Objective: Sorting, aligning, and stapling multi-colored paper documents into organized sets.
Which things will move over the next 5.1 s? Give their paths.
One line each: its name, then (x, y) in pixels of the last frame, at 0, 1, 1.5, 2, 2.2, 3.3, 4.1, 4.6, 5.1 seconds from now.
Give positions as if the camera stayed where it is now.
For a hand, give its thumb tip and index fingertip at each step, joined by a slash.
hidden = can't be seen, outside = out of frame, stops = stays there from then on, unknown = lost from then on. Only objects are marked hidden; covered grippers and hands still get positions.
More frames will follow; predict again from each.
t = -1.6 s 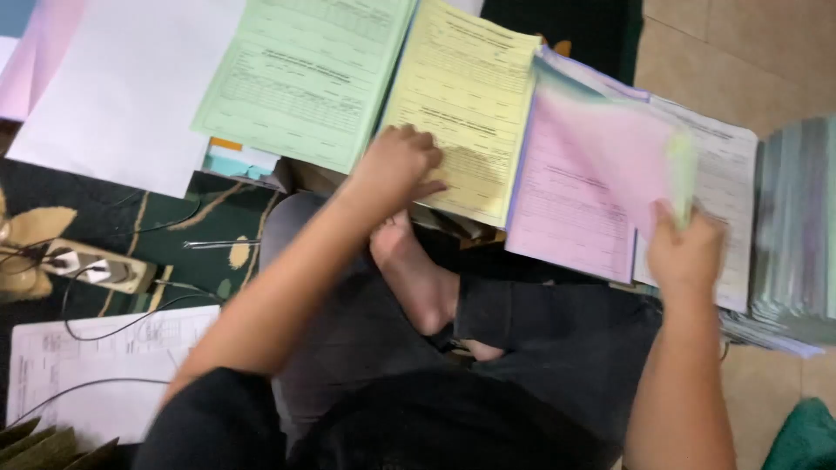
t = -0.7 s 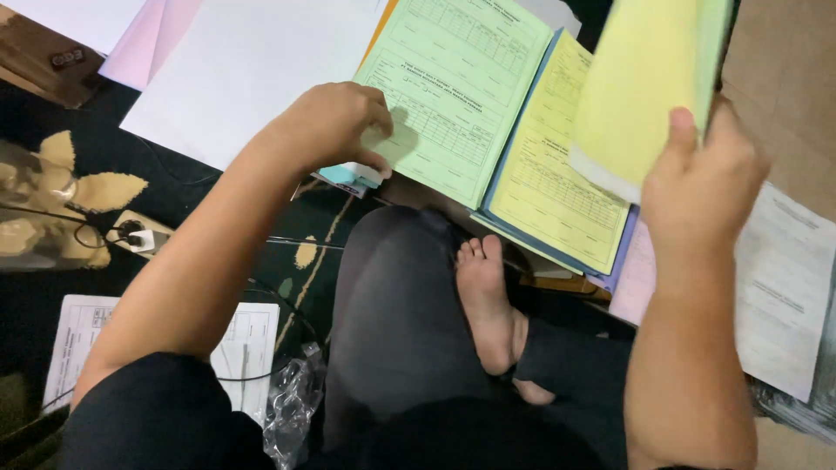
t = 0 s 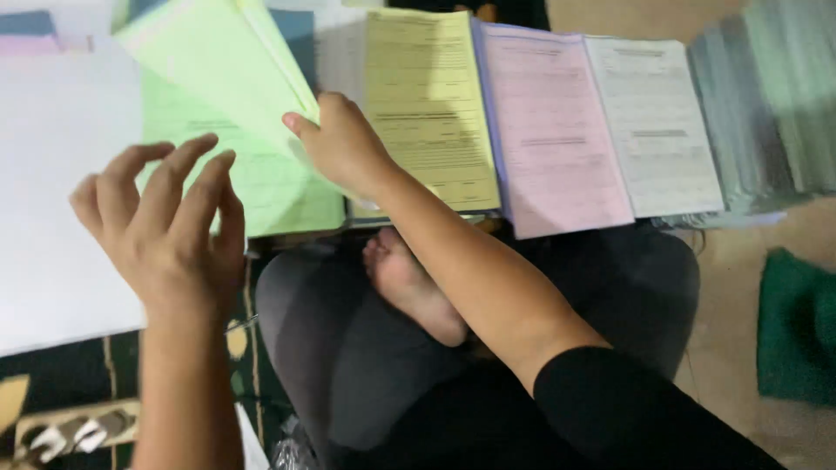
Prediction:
bundle of colored forms with blue cover sheet: (235, 72) (692, 139) (678, 98) (563, 119) (620, 62) (442, 84) (264, 95) (323, 52) outside
left hand: (206, 166)/(227, 159) (638, 222)/(638, 231) (537, 256)/(546, 223) (556, 220)/(559, 210) (423, 190)/(405, 161) (386, 166)/(378, 162) (220, 231)/(222, 209) (281, 149)/(297, 147) (704, 213)/(693, 213)
right hand: (294, 121)/(305, 123) (703, 220)/(686, 198) (707, 167)/(688, 144) (578, 211)/(581, 216) (682, 107)/(688, 92) (466, 161)/(479, 160) (306, 189)/(285, 176) (330, 128)/(342, 134) outside

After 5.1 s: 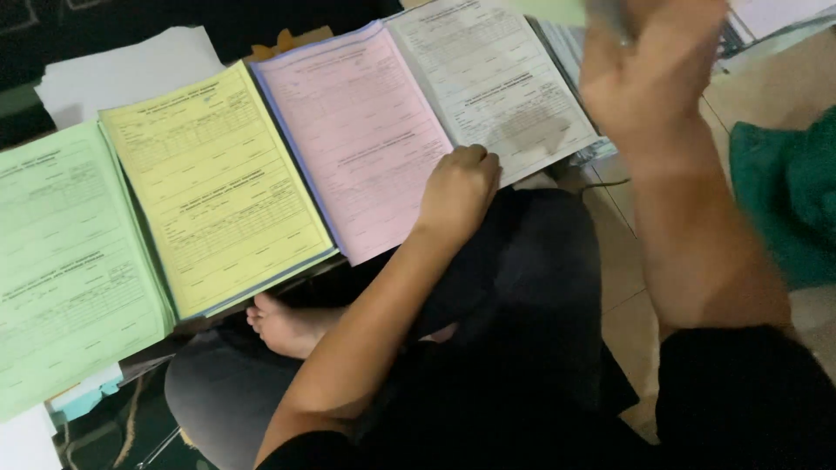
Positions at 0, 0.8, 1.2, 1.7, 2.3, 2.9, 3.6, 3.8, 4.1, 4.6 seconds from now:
bundle of colored forms with blue cover sheet: (568, 10) (503, 84) (439, 68) (360, 134) (217, 168) (24, 166) (55, 191) (253, 139) (506, 38) (521, 78)
left hand: (495, 171)/(488, 173) (524, 176)/(525, 180) (404, 258)/(386, 231) (388, 228)/(384, 227) (249, 272)/(235, 281) (124, 369)/(100, 341) (101, 297)/(100, 288) (410, 247)/(406, 220) (526, 173)/(518, 163) (517, 180)/(523, 184)
right hand: (602, 11)/outside (541, 176)/(525, 152) (524, 122)/(488, 90) (425, 218)/(407, 196) (288, 226)/(266, 216) (83, 167)/(63, 155) (144, 211)/(163, 204) (421, 79)/(429, 74) (596, 58)/(562, 20) (580, 147)/(552, 139)

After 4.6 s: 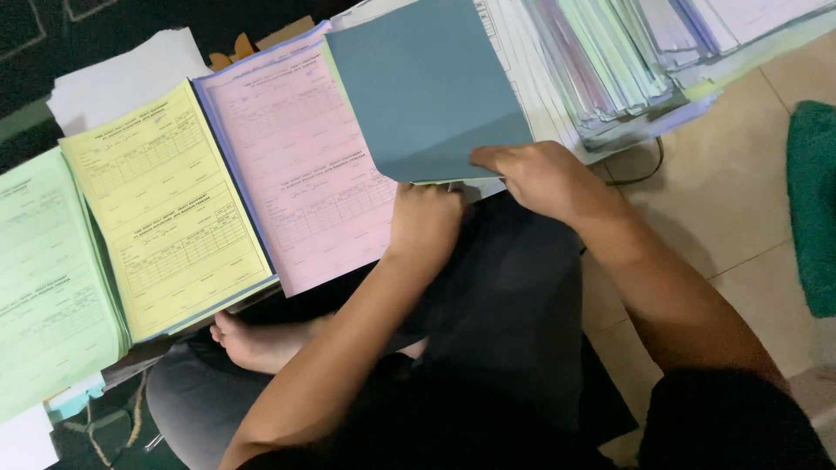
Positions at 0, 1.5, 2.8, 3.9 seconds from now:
bundle of colored forms with blue cover sheet: (438, 91) (266, 106) (105, 213) outside
left hand: (446, 199)/(454, 201) (324, 281)/(309, 258) (169, 306)/(164, 316) (68, 403)/(60, 379)
right hand: (503, 166)/(474, 157) (374, 162)/(340, 148) (194, 275)/(180, 264) (83, 345)/(94, 331)

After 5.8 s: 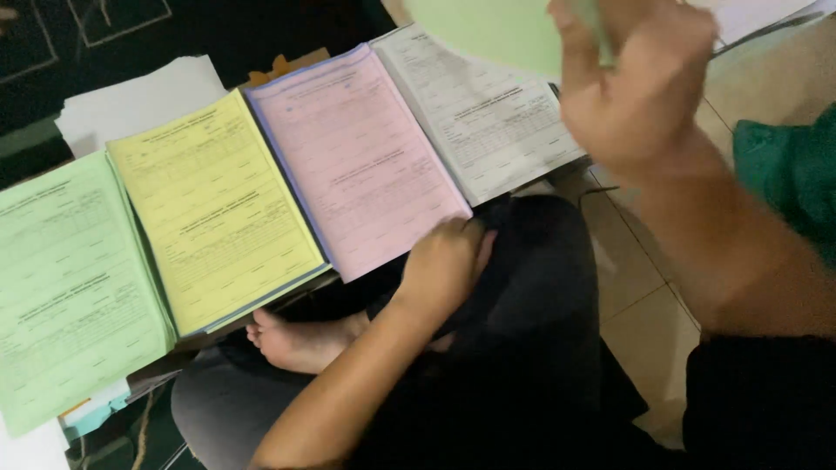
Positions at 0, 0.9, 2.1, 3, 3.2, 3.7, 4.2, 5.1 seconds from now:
bundle of colored forms with blue cover sheet: (509, 29) (480, 105) (321, 113) (328, 165) (326, 166) (335, 168) (339, 167) (385, 164)
left hand: (481, 241)/(469, 242) (487, 212)/(487, 200) (357, 270)/(349, 252) (344, 264)/(328, 272) (339, 265)/(323, 279) (337, 267)/(324, 278) (343, 260)/(328, 275) (383, 279)/(371, 264)
right hand: (554, 62)/outside (531, 174)/(509, 168) (411, 175)/(384, 162) (394, 235)/(377, 214) (397, 234)/(380, 214) (400, 237)/(382, 214) (400, 233)/(381, 209) (430, 234)/(424, 234)

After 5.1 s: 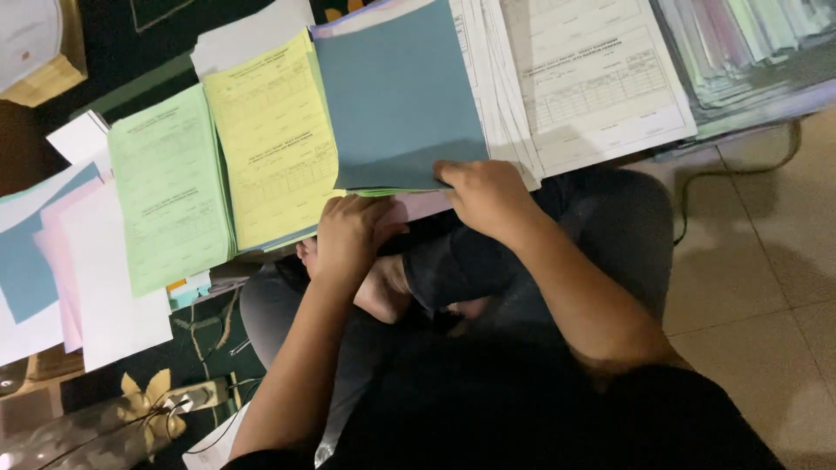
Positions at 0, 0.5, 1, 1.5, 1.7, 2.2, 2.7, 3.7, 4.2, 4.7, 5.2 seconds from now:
bundle of colored forms with blue cover sheet: (415, 98) (410, 96) (351, 104) (158, 97) (195, 147) (203, 147) (198, 147) (198, 148) (211, 126) (83, 213) (107, 167)
left hand: (402, 223)/(394, 206) (387, 218)/(392, 217) (329, 216)/(331, 207) (249, 250)/(233, 248) (245, 244)/(230, 251) (250, 244)/(232, 244) (243, 248)/(227, 249) (234, 238)/(232, 244) (173, 244)/(171, 247) (157, 300)/(149, 287) (72, 278)/(64, 277)
right hand: (455, 183)/(451, 182) (440, 178)/(450, 177) (416, 191)/(409, 168) (254, 144)/(235, 129) (256, 200)/(267, 195) (267, 210)/(271, 193) (269, 212)/(269, 196) (261, 215)/(263, 200) (267, 180)/(272, 164) (141, 246)/(144, 245) (155, 199)/(172, 192)

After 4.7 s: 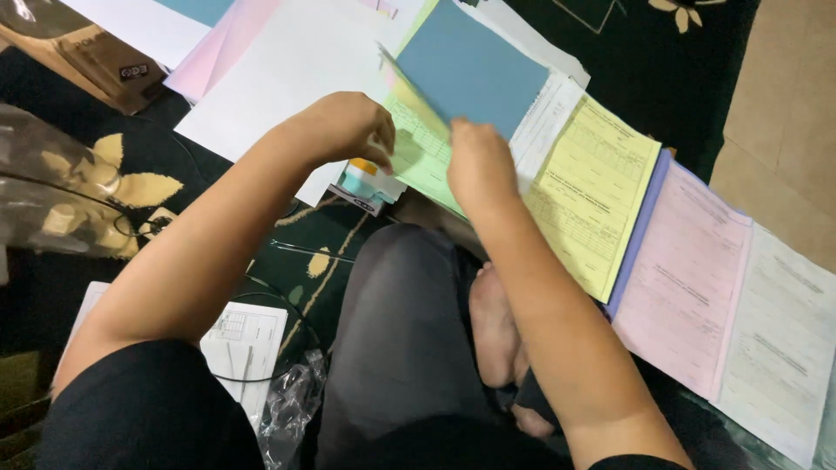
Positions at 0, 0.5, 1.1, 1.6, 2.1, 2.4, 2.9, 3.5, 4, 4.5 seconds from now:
bundle of colored forms with blue cover sheet: (477, 85) (525, 85) outside (834, 382) (830, 380) (828, 372) outside (715, 259) (656, 132) (607, 157)
left hand: (384, 174)/(384, 154) (461, 136)/(477, 138) (742, 430)/(748, 418) (730, 418)/(724, 418) (734, 418)/(733, 423) (745, 424)/(747, 424) (626, 356)/(640, 332) (668, 337)/(657, 337) (524, 248)/(524, 228) (528, 224)/(524, 222)
right hand: (465, 150)/(460, 148) (512, 140)/(515, 146) outside (804, 461)/(787, 435) (781, 454)/(778, 423) (761, 444)/(766, 415) outside (677, 361)/(682, 332) (652, 228)/(644, 206) (580, 245)/(583, 230)

